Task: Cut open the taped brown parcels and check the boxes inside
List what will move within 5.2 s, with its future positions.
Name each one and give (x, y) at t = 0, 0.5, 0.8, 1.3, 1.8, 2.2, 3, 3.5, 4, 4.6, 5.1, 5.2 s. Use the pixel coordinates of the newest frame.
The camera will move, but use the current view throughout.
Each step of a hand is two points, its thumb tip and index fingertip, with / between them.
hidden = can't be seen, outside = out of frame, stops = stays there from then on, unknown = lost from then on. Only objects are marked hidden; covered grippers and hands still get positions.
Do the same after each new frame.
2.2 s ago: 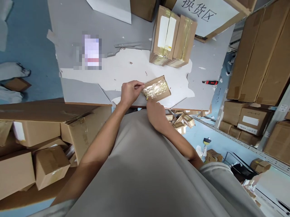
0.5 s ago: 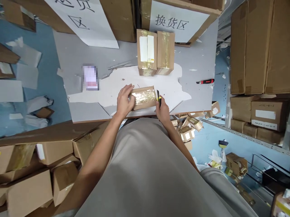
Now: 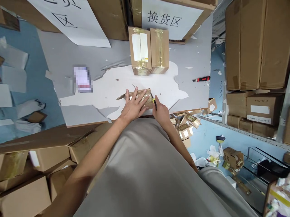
yellow and black utility knife: (155, 102) (151, 103) (151, 102) (153, 104) (155, 106) (154, 104) (156, 108) (158, 112) (159, 115) (162, 89) stops
right hand: (155, 105)/(155, 96) (154, 106)/(156, 96) (155, 109)/(156, 99) (156, 109)/(158, 100) (156, 110)/(159, 101) (156, 108)/(158, 101) (157, 112)/(159, 104) (157, 111)/(156, 101) (159, 109)/(157, 106) (159, 95)/(158, 90) unknown

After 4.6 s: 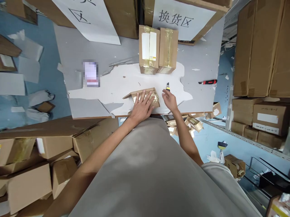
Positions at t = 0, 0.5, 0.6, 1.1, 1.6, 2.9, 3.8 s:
small taped brown parcel: (145, 99) (146, 99) (145, 99) (145, 101) (145, 100) (144, 98) (154, 98)
left hand: (154, 106)/(155, 96) (153, 109)/(155, 96) (152, 109)/(155, 97) (151, 110)/(155, 97) (152, 109)/(156, 96) (117, 101)/(116, 93) (145, 102)/(142, 103)

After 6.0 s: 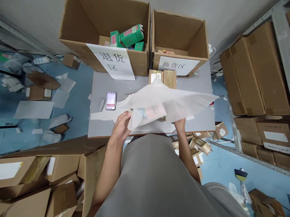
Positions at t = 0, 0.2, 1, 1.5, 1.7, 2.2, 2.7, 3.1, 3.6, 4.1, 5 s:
white foam wrapping sheet: (165, 102) (154, 96) (159, 109) (157, 113) (158, 115) (152, 116) stops
flat pink box with landscape picture: (149, 113) (146, 104) (152, 113) (126, 103) (134, 104) (150, 101) (152, 111) (151, 106) (152, 108) (150, 109) (152, 110)
left hand: (133, 113)/(131, 117) (137, 112)/(137, 116) (147, 117)/(144, 120) (119, 109)/(121, 111) (125, 111)/(127, 114) (151, 122)/(148, 119) (139, 120)/(141, 119) (149, 120)/(149, 116) (134, 110)/(137, 107) (142, 113)/(140, 109) (141, 114)/(141, 110)

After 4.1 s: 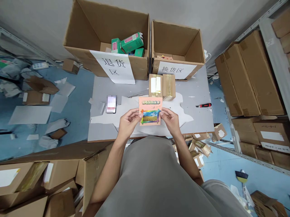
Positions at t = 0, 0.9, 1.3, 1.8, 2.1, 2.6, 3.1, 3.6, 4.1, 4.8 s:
small taped brown parcel: (161, 117) (161, 117) (161, 117) (161, 117) (161, 117) (161, 117) (161, 117) (161, 117) (161, 117) (155, 117)
white foam wrapping sheet: (152, 118) (152, 118) (152, 118) (152, 118) (152, 118) (152, 118) (155, 118) (149, 111) (151, 121) (176, 116)
flat pink box with landscape picture: (150, 111) (153, 112) (154, 111) (159, 111) (159, 110) (170, 56) stops
left hand: (144, 114)/(142, 111) (144, 115)/(143, 112) (139, 105)/(144, 110) (163, 115)/(161, 112) (160, 103)/(157, 102) (147, 75)/(146, 67) (141, 123)/(143, 111) (150, 118)/(148, 112) (150, 126)/(150, 122) (144, 122)/(148, 121)
right hand: (159, 112)/(158, 109) (164, 111)/(159, 112) (166, 106)/(159, 112) (162, 109)/(163, 110) (170, 106)/(169, 106) (179, 83)/(177, 78) (170, 123)/(174, 115) (152, 132)/(156, 115) (155, 123)/(153, 122) (181, 118)/(183, 113)

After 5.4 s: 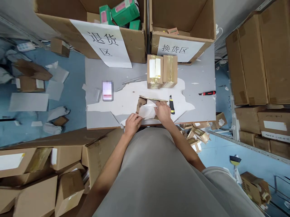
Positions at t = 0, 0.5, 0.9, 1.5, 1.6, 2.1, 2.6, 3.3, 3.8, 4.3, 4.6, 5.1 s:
small taped brown parcel: (151, 108) (152, 110) (152, 110) (194, 143) (201, 152) (203, 165) hidden hidden hidden hidden hidden hidden
white foam wrapping sheet: (148, 111) (148, 111) (152, 110) (198, 146) (204, 155) hidden hidden hidden hidden hidden hidden hidden
taped brown parcel with white labels: (155, 71) (155, 71) (155, 71) (155, 71) (155, 71) (155, 71) (155, 71) (155, 71) (154, 71) (149, 85) (148, 104) (149, 106)
left hand: (140, 118)/(143, 120) (141, 117)/(141, 112) (145, 116)/(141, 108) (182, 142)/(184, 130) (188, 149)/(191, 137) (194, 160)/(195, 159) (164, 143)/(155, 150) (127, 116)/(120, 123) (136, 110)/(131, 119) (135, 105)/(132, 112) (134, 107)/(132, 102) (138, 115)/(138, 108)
right hand: (156, 107)/(154, 105) (154, 109)/(153, 110) (166, 114)/(164, 111) (203, 162)/(198, 153) (208, 170)/(202, 160) (212, 178)/(209, 176) (185, 141)/(181, 138) (147, 99)/(157, 93) (146, 83)/(159, 78) (154, 100)/(159, 89) (160, 113)/(159, 100) (158, 113)/(159, 107)

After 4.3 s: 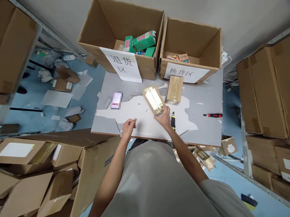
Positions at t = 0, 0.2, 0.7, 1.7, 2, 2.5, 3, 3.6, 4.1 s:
taped brown parcel with white labels: (154, 101) (150, 118) (151, 120) (149, 120) (150, 123) (151, 126) (153, 121) (152, 123) (150, 125)
left hand: (136, 119)/(132, 125) (135, 119)/(135, 114) (139, 127)/(140, 120) (136, 130)/(138, 126) (137, 124)/(137, 123) (135, 128)/(136, 125) (138, 128)/(140, 125) (138, 131)/(139, 127) (137, 124)/(136, 123)
right hand: (156, 115)/(162, 105) (160, 129)/(161, 116) (158, 128)/(160, 122) (160, 130)/(160, 127) (163, 124)/(163, 123) (166, 128)/(165, 126) (163, 129)/(163, 127) (163, 133)/(163, 129) (161, 126)/(162, 126)

